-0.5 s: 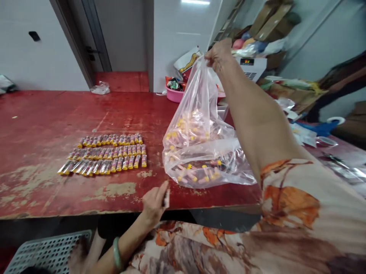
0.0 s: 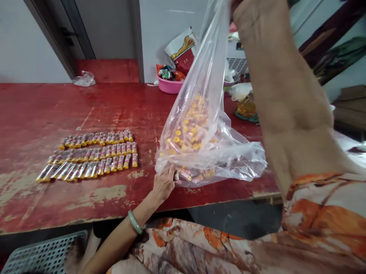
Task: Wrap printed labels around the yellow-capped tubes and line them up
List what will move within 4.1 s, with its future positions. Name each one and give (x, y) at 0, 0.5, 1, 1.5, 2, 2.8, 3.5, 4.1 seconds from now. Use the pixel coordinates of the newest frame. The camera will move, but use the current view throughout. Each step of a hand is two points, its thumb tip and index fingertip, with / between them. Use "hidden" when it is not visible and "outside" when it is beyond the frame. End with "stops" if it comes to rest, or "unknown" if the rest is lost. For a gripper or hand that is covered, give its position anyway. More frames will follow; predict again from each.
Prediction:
large clear plastic bag of tubes: (197, 137) (193, 135) (188, 138) (187, 142) (196, 144) stops
stack of printed labels: (175, 176) (174, 176) (172, 173) (171, 170) (169, 164) (136, 187) (132, 183) (135, 174)
left hand: (170, 177)/(175, 166) (170, 175)/(175, 172) (171, 173)/(173, 172) (169, 173)/(171, 169) (176, 162)/(177, 162) (147, 185)/(142, 180) (141, 182)/(139, 179) (140, 170)/(139, 171)
right hand: outside (204, 38)/(198, 39) (213, 133)/(209, 134) (182, 114)/(182, 111) (211, 117)/(209, 114) unknown

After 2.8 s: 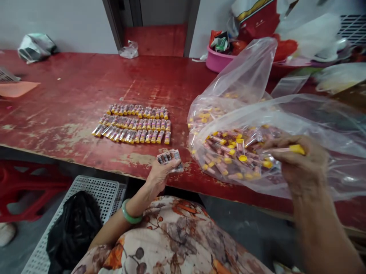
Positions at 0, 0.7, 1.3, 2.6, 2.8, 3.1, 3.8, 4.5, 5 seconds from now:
stack of printed labels: (170, 159) (166, 155) (169, 148) (166, 149) (165, 149) (164, 149) (156, 152) (87, 142) (71, 152)
yellow-capped tube: hidden (188, 159) (193, 160) (178, 153) (177, 152) (177, 152) (168, 154) (96, 138) (92, 140)
left hand: (183, 161)/(175, 155) (175, 156)/(172, 154) (176, 145)/(172, 147) (175, 151)/(175, 152) (175, 152)/(175, 152) (175, 152)/(175, 152) (164, 153)/(165, 154) (96, 142)/(90, 146) (69, 145)/(71, 148)

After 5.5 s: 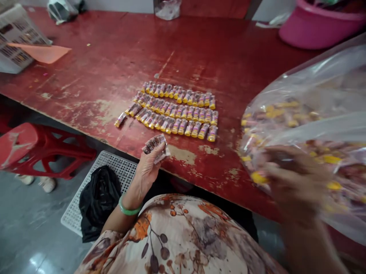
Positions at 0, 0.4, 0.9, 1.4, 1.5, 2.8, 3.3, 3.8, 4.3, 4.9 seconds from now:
stack of printed labels: (156, 146) (178, 151) (183, 153) (183, 156) (180, 157) (185, 161) (183, 163) stops
yellow-capped tube: (264, 169) (198, 159) (213, 175) (212, 179) (210, 180) (205, 171) (200, 167) (201, 166) (198, 164) (195, 165)
left hand: (165, 143)/(161, 142) (189, 151)/(185, 149) (192, 150)/(186, 148) (194, 151)/(189, 152) (192, 152)/(187, 154) (201, 166)/(196, 161) (199, 168)/(198, 163) (200, 170)/(199, 166) (199, 166)/(197, 166) (196, 164)/(194, 165)
right hand: (262, 159)/(260, 153) (191, 157)/(194, 152) (211, 172)/(204, 159) (199, 182)/(207, 175) (199, 180)/(206, 174) (214, 183)/(211, 177) (209, 179)/(207, 177) (211, 177)/(208, 176) (206, 177)/(205, 176) (203, 180)/(197, 175)

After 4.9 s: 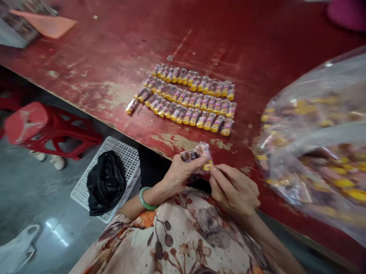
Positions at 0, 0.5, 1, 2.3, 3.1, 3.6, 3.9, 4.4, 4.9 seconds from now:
stack of printed labels: (190, 155) (134, 110) (120, 113) (217, 150) (223, 153) (208, 140) (215, 142) (218, 139) (221, 142)
yellow-capped tube: (205, 157) (127, 106) (133, 101) stops
yellow-capped tube: hidden hidden hidden (240, 180) (273, 197) (243, 172) (250, 175) (259, 177) (246, 173)
left hand: (207, 156)/(203, 157) (143, 116)/(139, 120) (136, 107)/(134, 109) (233, 155)/(225, 150) (240, 160)/(227, 150) (221, 144)/(212, 139) (233, 144)/(219, 141) (234, 138)/(221, 136) (237, 145)/(224, 143)
right hand: (211, 173)/(207, 167) (207, 173)/(202, 170) (289, 157)/(281, 151) (238, 164)/(235, 167) (262, 201)/(270, 183) (240, 176)/(252, 169) (244, 177)/(263, 173) (247, 178)/(273, 176) (235, 174)/(257, 173)

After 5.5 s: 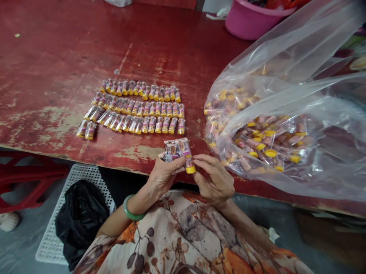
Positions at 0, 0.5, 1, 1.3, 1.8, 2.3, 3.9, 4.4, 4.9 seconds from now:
stack of printed labels: (173, 150) (175, 154) (174, 155) (171, 157) (172, 158) (170, 159) (108, 147) (163, 153) (165, 156)
yellow-capped tube: (188, 159) (189, 157) (189, 157) (187, 157) (186, 158) (184, 156) (97, 133) stops
left hand: (186, 157)/(180, 152) (190, 165)/(185, 156) (188, 165)/(185, 157) (187, 166)/(183, 159) (186, 167)/(182, 160) (184, 166)/(180, 162) (115, 142)/(113, 146) (173, 154)/(172, 154) (175, 157)/(173, 153)
right hand: (198, 171)/(194, 162) (199, 169)/(194, 171) (197, 169)/(193, 173) (195, 170)/(192, 173) (194, 170)/(191, 173) (191, 170)/(188, 172) unknown

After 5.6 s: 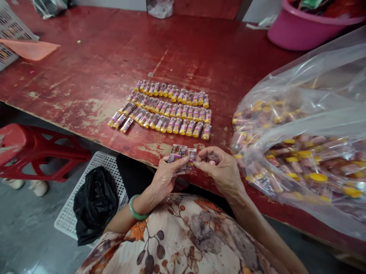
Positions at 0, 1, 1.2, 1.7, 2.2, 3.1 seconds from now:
stack of printed labels: (182, 157) (181, 157) (180, 158) (182, 157) (182, 157) (189, 165)
yellow-capped tube: (211, 161) (194, 180) (196, 174) (199, 174) (205, 177) (201, 171)
left hand: (190, 157)/(188, 155) (191, 155)/(187, 157) (190, 155)/(185, 155) (189, 153)/(185, 153) (195, 161)/(190, 161) (200, 174)/(198, 171)
right hand: (194, 161)/(198, 158) (199, 185)/(192, 181) (202, 182)/(197, 176) (201, 181)/(200, 175) (199, 179)/(199, 178) (210, 180)/(207, 175)

